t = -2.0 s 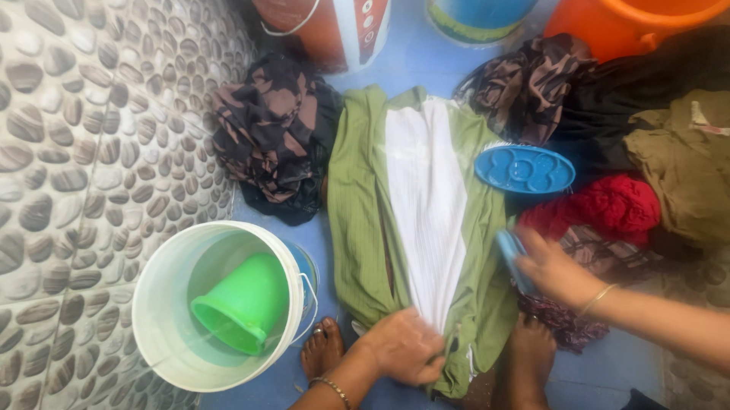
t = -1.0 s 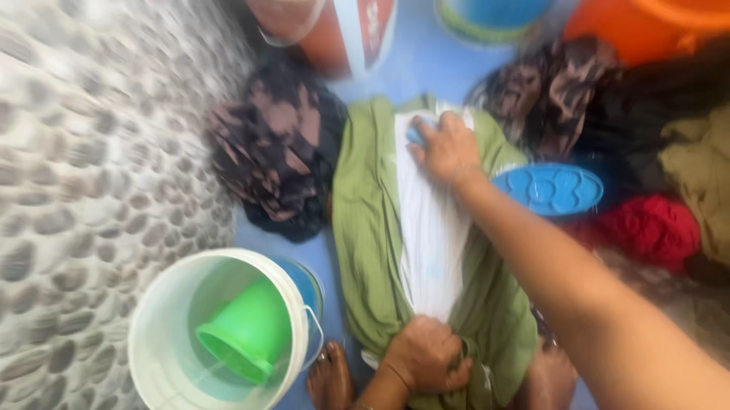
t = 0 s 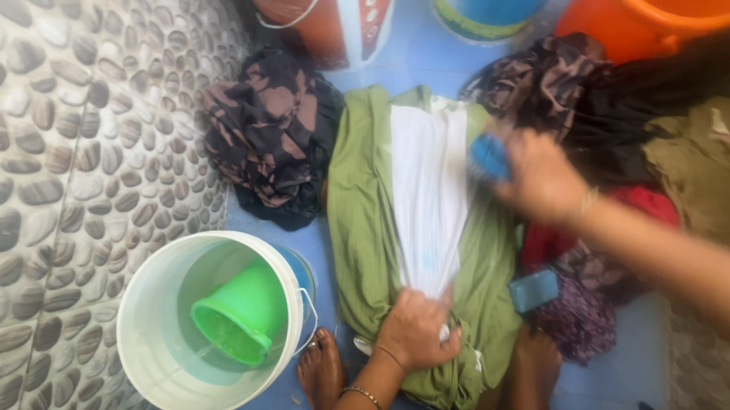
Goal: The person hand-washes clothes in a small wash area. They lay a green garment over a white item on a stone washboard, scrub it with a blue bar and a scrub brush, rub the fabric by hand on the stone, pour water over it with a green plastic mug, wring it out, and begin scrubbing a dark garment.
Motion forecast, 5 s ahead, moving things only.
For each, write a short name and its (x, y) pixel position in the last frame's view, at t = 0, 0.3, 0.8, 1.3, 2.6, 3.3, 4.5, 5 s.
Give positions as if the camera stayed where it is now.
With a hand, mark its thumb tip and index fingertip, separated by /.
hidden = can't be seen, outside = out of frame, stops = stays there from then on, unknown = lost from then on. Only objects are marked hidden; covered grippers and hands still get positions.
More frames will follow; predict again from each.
blue soap bar: (534, 289) (534, 289) (534, 289) (534, 289) (534, 289) (534, 289) (423, 201) (406, 202)
blue scrub brush with white bristles: (496, 158) (419, 170) (425, 118) (439, 97) (516, 127) (521, 134) stops
left hand: (456, 333)/(447, 288) (454, 348)/(452, 317) (445, 378)/(451, 359) (449, 376)/(451, 356) (393, 167)/(353, 141) (268, 120)/(280, 109) (410, 271)/(395, 250) (243, 301)/(199, 209)
right hand: (481, 199)/(475, 154) (415, 181)/(410, 148) (419, 155)/(428, 127) (424, 136)/(438, 99) (499, 148)/(513, 160) (459, 115)/(466, 101) (425, 222)/(399, 196) (391, 228)/(380, 204)

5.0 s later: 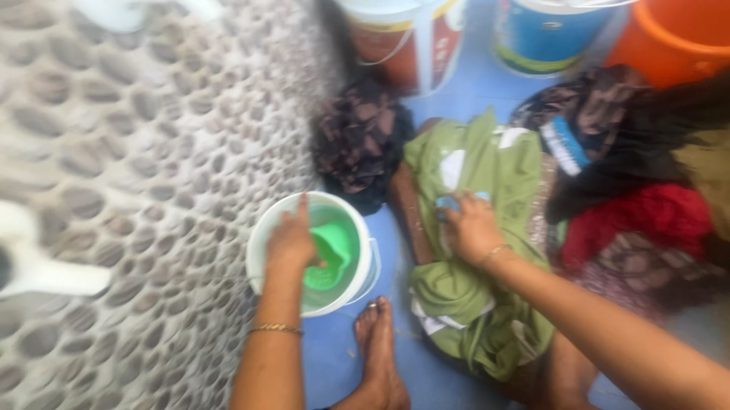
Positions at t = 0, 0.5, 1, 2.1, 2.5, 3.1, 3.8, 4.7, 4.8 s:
green and white garment: (479, 241) (479, 241) (479, 241) (482, 245) (489, 245) (486, 248) (494, 242) (523, 48) (522, 59)
blue soap bar: (461, 202) (466, 204) (466, 204) (478, 152) (482, 134) (458, 159) (491, 154) (583, 133) (583, 125)
green plastic mug: (328, 253) (332, 259) (361, 175) (325, 247) stops
left hand: (322, 264)/(302, 191) (321, 250)/(319, 238) (360, 185)/(364, 178) (497, 313)/(503, 291) (496, 339)/(490, 332) (505, 332)/(491, 321) (533, 283)/(471, 224) (533, 71)/(489, 10) (533, 106)/(492, 45)
right hand: (446, 228)/(439, 206) (414, 218)/(411, 209) (424, 195)/(408, 194) (492, 157)/(497, 148) (478, 177)/(480, 162) (453, 199)/(455, 188) (488, 172)/(495, 145) (578, 134)/(589, 104) (587, 117)/(589, 94)

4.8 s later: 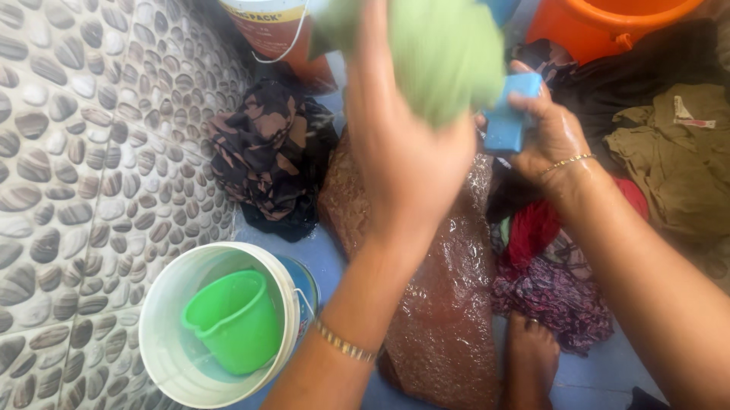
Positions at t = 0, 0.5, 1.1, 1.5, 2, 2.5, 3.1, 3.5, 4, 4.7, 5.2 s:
green and white garment: (433, 51) (414, 214) (416, 214) (412, 215) (415, 214) (415, 211) (419, 209) (416, 208) (421, 208) (429, 207) (423, 219)
blue soap bar: (511, 112) (393, 175) (444, 117) (377, 134) (383, 134) (387, 177) (436, 118) (436, 118) (409, 180) (520, 272) (520, 272)
left hand: (453, 113)/(388, 45) (431, 324)/(415, 284) (439, 321)/(422, 285) (439, 319)/(420, 286) (441, 324)/(421, 281) (428, 264)/(390, 223) (441, 280)/(430, 238) (457, 282)/(431, 245) (450, 276)/(425, 253) (427, 195)/(385, 157) (407, 184)/(414, 189)
right hand: (514, 103)/(513, 74) (401, 200)/(388, 187) (434, 143)/(438, 135) (377, 164)/(366, 148) (387, 149)/(387, 128) (407, 185)/(399, 155) (420, 146)/(423, 134) (427, 152)/(428, 134) (415, 185)/(413, 164) (496, 200)/(505, 171) (432, 184)/(428, 181)

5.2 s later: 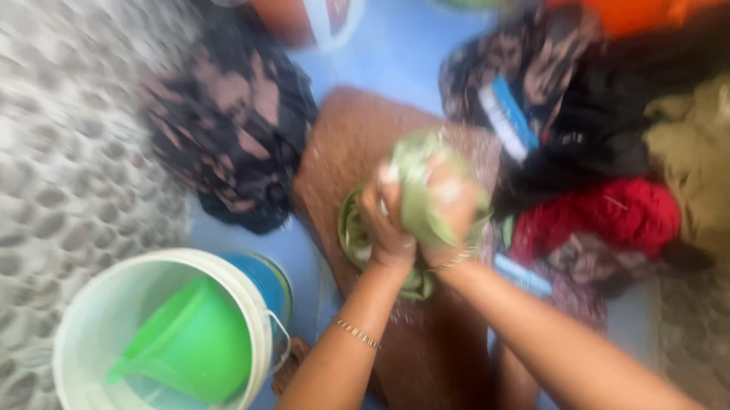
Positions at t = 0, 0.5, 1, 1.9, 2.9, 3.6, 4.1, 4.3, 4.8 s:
green and white garment: (413, 207) (420, 261) (421, 269) (413, 228) (419, 302) (415, 255) (416, 260) (431, 263) (433, 309)
left hand: (400, 170)/(406, 173) (414, 248)/(400, 231) (421, 261)/(402, 236) (387, 176)/(365, 152) (410, 294)/(408, 283) (363, 235)/(352, 212) (410, 230)/(407, 204) (379, 221)/(393, 184) (379, 258)/(329, 256)
right hand: (428, 170)/(422, 165) (425, 256)/(422, 244) (424, 259)/(423, 244) (417, 185)/(425, 173) (421, 288)/(423, 291) (455, 228)/(458, 202) (436, 259)/(430, 219) (471, 224)/(472, 200) (407, 253)/(378, 189)

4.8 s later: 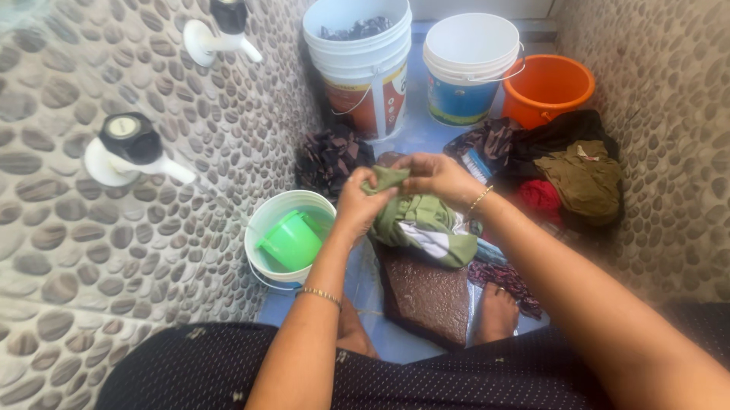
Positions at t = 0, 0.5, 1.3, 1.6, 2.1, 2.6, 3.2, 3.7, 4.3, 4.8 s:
green and white garment: (420, 222) (362, 208) (377, 264) (376, 274) (374, 271) (371, 262) (374, 267) (374, 273) (374, 276) (372, 266)
left hand: (395, 189)/(375, 187) (331, 113)/(311, 127) (428, 206)/(413, 195) (429, 239)/(420, 216) (423, 225)/(418, 204) (420, 210)/(412, 192) (424, 219)/(415, 197) (426, 232)/(418, 208) (430, 235)/(423, 213) (428, 213)/(410, 194)
right hand: (406, 183)/(397, 163) (393, 276)/(408, 251) (435, 198)/(437, 189) (435, 253)/(430, 233) (434, 238)/(429, 221) (434, 217)/(434, 200) (434, 228)/(431, 209) (433, 244)/(428, 223) (431, 230)/(429, 211) (425, 221)/(422, 203)

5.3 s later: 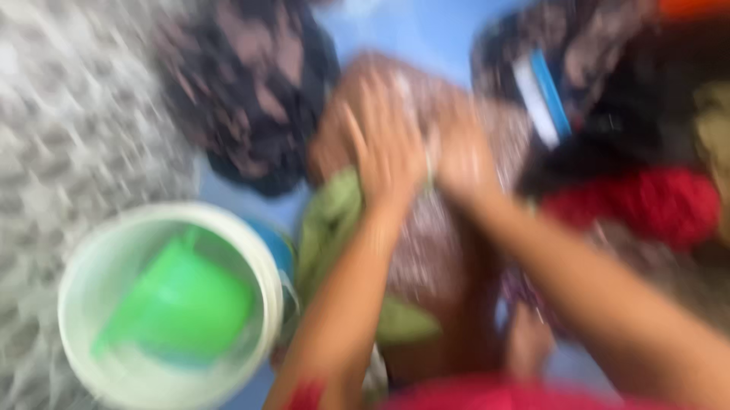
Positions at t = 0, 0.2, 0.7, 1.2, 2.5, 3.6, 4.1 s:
green and white garment: (340, 245) (341, 270) (346, 278) (350, 283) (345, 269) (346, 275) (355, 244)
green plastic mug: (180, 302) (180, 302) (180, 302) (180, 302) (180, 302) (180, 302) (216, 274)
left hand: (416, 133)/(392, 95) (431, 184)/(409, 140) (436, 220)/(426, 177) (432, 216)/(422, 173) (431, 167)/(410, 127) (250, 180)/(227, 155) (254, 224)/(230, 205)
right hand: (432, 160)/(426, 129) (438, 201)/(432, 175) (438, 228)/(432, 191) (437, 242)/(430, 203) (431, 180)/(427, 147) (467, 133)/(466, 94) (379, 226)/(359, 176)

